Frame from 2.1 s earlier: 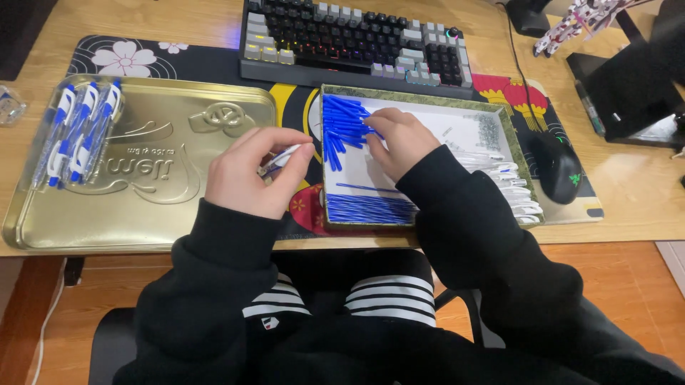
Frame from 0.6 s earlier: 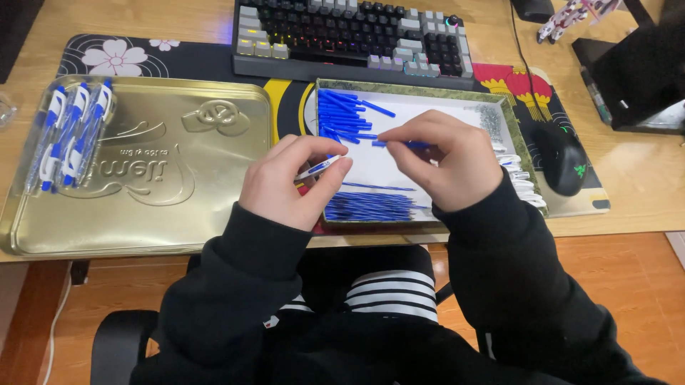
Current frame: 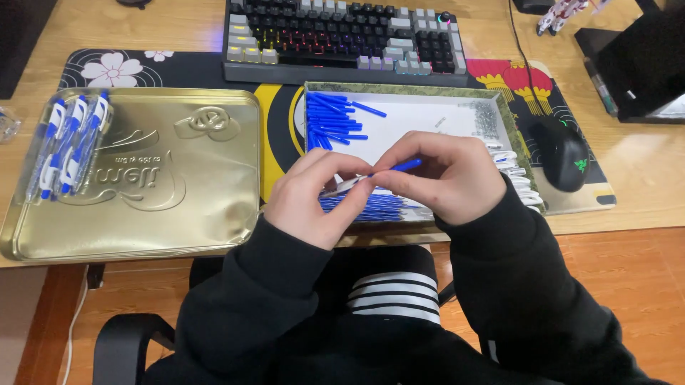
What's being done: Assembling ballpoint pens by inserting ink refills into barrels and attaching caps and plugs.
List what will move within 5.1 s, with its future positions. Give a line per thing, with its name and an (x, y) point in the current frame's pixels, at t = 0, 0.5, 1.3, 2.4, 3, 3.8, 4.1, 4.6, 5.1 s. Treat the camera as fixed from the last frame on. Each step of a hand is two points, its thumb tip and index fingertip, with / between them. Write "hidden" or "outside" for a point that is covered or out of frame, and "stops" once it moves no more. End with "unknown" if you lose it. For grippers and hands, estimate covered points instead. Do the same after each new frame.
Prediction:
clear pen barrel with white clip: (340, 187) (329, 187) (325, 182) (414, 212) (125, 142) (157, 161) (136, 154) (108, 138) (106, 139)
blue pen plug: (398, 168) (379, 165) (356, 172) (437, 210) (72, 111) (128, 193) hidden hidden hidden
left hand: (370, 179)/(371, 169) (360, 175)/(359, 164) (356, 180)/(348, 162) (429, 221)/(422, 201) (109, 120)/(112, 115) (136, 185)/(138, 173) (120, 181)/(122, 165) (117, 158)/(100, 164) (123, 160)/(98, 160)
right hand: (375, 177)/(376, 165) (391, 162)/(388, 151) (378, 185)/(361, 134) (502, 227)/(475, 100) (469, 193)/(470, 126) (429, 199)/(442, 137) (413, 203)/(426, 145) (403, 209)/(413, 151) (396, 208)/(394, 158)

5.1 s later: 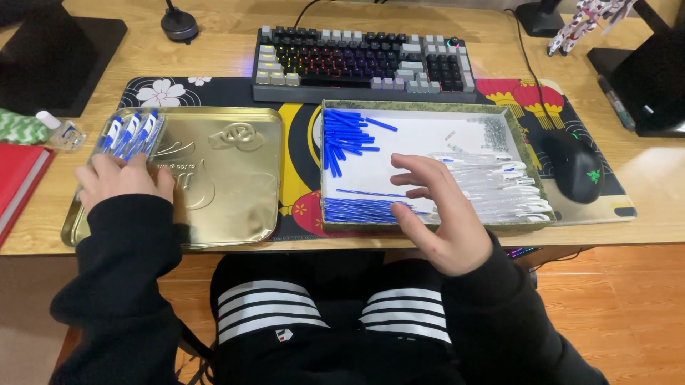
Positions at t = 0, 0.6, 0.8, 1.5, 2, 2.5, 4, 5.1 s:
clear pen barrel with white clip: hidden hidden hidden (460, 159) (460, 159) (461, 153) (349, 117) (373, 187)
small metal spring: hidden hidden hidden hidden hidden hidden (460, 88) (427, 159)
left hand: (163, 168)/(143, 169) (218, 183)/(203, 172) (259, 198)/(253, 185) (282, 181)/(287, 173) (291, 177)/(295, 170) (290, 181)/(294, 172) (333, 146)/(325, 133) (395, 185)/(401, 169)
right hand: (396, 206)/(394, 161) (438, 181)/(435, 166) (439, 175)/(438, 162) (436, 149)/(436, 145) (438, 150)/(434, 145) (444, 149)/(438, 142) (464, 81)/(463, 82) (436, 159)/(430, 153)

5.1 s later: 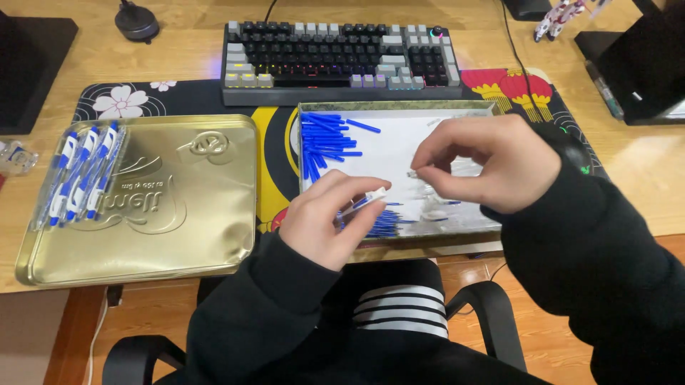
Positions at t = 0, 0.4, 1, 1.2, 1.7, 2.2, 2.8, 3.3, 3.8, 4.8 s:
clear pen barrel with white clip: (355, 206) (340, 213) (297, 192) (294, 195) (295, 208) (296, 212) (294, 218) (286, 207) (291, 179) (247, 197)
small metal spring: (412, 174) (364, 197) hidden hidden hidden hidden hidden hidden hidden hidden
thin blue ink refill: (355, 203) (355, 203) (355, 203) (355, 203) (356, 211) (386, 169) (370, 173) (363, 157) (330, 159) hidden
left hand: (379, 204)/(385, 186) (362, 212)/(363, 192) (309, 190)/(305, 179) (309, 192)/(304, 180) (310, 205)/(306, 190) (309, 205)/(310, 190) (317, 211)/(319, 207) (309, 196)/(312, 195) (323, 173)/(313, 167) (274, 189)/(273, 183)
right hand: (422, 174)/(415, 168) (369, 200)/(363, 193) (354, 199)/(351, 181) (350, 221)/(350, 204) (356, 211)/(354, 206) (390, 177)/(396, 97) (394, 152)/(413, 140) (388, 138)/(411, 125) (355, 171)/(342, 119) (362, 145)/(366, 147)

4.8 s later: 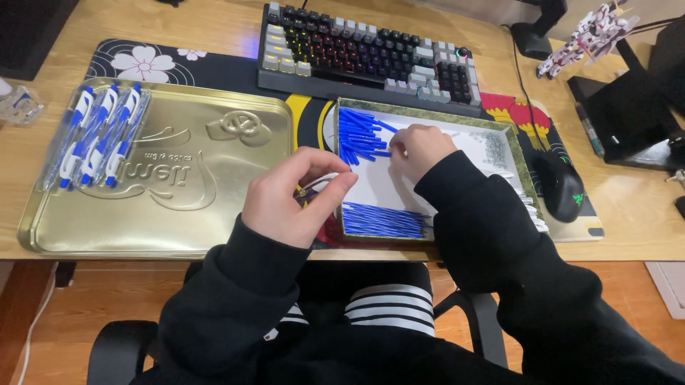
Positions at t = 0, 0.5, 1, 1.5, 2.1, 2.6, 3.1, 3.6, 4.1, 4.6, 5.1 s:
clear pen barrel with white clip: (318, 183) (308, 181) (340, 184) (454, 219) (519, 242) (487, 215) (425, 181) (417, 171) (442, 172) (443, 189) (454, 224)
blue pen plug: (387, 127) (390, 132) (425, 115) (473, 157) (475, 207) (462, 191) (428, 170) (410, 174) (416, 178) (423, 182) (387, 162)
left hand: (350, 179)/(346, 173) (345, 178)/(341, 175) (357, 180)/(351, 173) (412, 192)/(416, 182) (447, 212)/(445, 203) (438, 202)/(438, 196) (406, 185)/(404, 178) (410, 181)/(406, 170) (418, 178)/(413, 152) (404, 191)/(403, 180) (427, 228)/(430, 217)
right hand: (394, 147)/(394, 150) (395, 137)/(398, 138) (437, 134)/(419, 104) (474, 167)/(462, 151) (478, 211)/(463, 209) (453, 202)/(447, 194) (453, 164)/(445, 159) (416, 179)/(413, 174) (439, 180)/(420, 155) (505, 155)/(487, 127) (498, 221)/(459, 126)

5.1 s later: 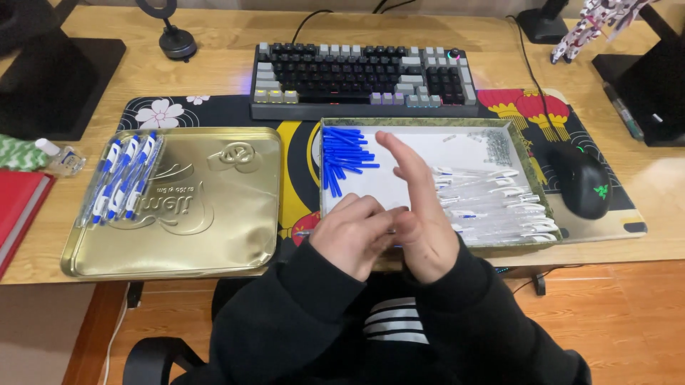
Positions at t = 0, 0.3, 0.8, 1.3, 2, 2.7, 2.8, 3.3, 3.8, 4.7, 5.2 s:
clear pen barrel with white clip: (387, 231) (295, 181) (205, 176) (186, 174) (155, 163) (155, 160) (154, 168) stops
blue pen plug: (339, 176) (318, 166) (224, 161) (193, 150) (166, 137) stops
clear pen barrel with white clip: hidden hidden hidden hidden hidden hidden hidden (479, 213) (464, 166) (359, 187) (388, 222)
left hand: (397, 237)/(399, 226) (309, 189)/(305, 174) (198, 186)/(198, 179) (189, 179)/(190, 175) (168, 175)/(164, 164) (167, 168)/(161, 159) (177, 169)/(170, 156) (227, 176)/(228, 157) (317, 186)/(326, 166) (349, 216)/(361, 178) (387, 229)/(396, 208)
right hand: (410, 226)/(389, 136) (489, 183)/(464, 121) (444, 191)/(443, 142) (427, 204)/(417, 171) (418, 211)/(402, 193) (466, 215)/(458, 194) (467, 217)/(461, 195) (473, 215)/(467, 207) (461, 170)/(466, 157) (491, 153)/(492, 148) (456, 146)/(454, 139)

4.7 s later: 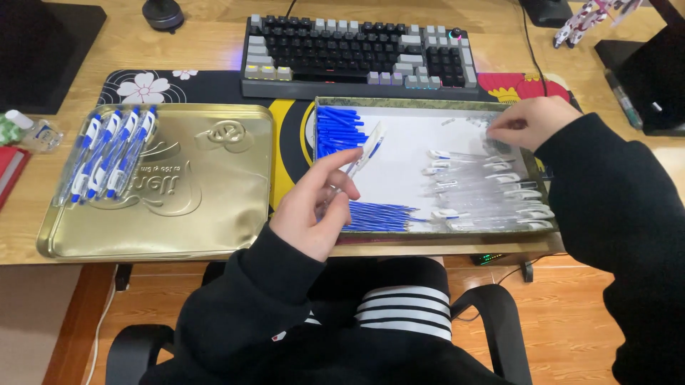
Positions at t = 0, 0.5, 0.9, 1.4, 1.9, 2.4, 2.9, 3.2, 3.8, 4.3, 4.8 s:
clear pen barrel with white clip: (354, 167) (384, 203) (365, 194) (368, 203) (363, 207) (328, 198) (328, 210) (326, 206) (329, 195) (331, 196) (293, 178)
small metal spring: hidden (467, 124) (450, 132) (401, 187) (394, 189) hidden hidden hidden hidden hidden hidden
thin blue ink refill: hidden hidden hidden hidden hidden hidden hidden hidden (391, 141) (410, 135) (345, 153)
left hand: (343, 197)/(357, 157) (383, 210)/(393, 189) (359, 198)/(382, 152) (392, 204)/(390, 189) (384, 206)/(384, 191) (344, 197)/(339, 188) (349, 211)/(345, 197) (346, 207)/(342, 192) (341, 190)/(352, 179) (355, 188)/(356, 187) (320, 174)/(313, 161)
right hand: (490, 136)/(491, 131) (454, 129)/(452, 122) (455, 137)/(455, 130) (407, 196)/(398, 189) (400, 198)/(396, 191) (359, 163)/(363, 175) (356, 209)/(363, 203) (358, 207)/(362, 201) (395, 131)/(409, 81) (445, 105)/(457, 93) (380, 135)/(394, 130)

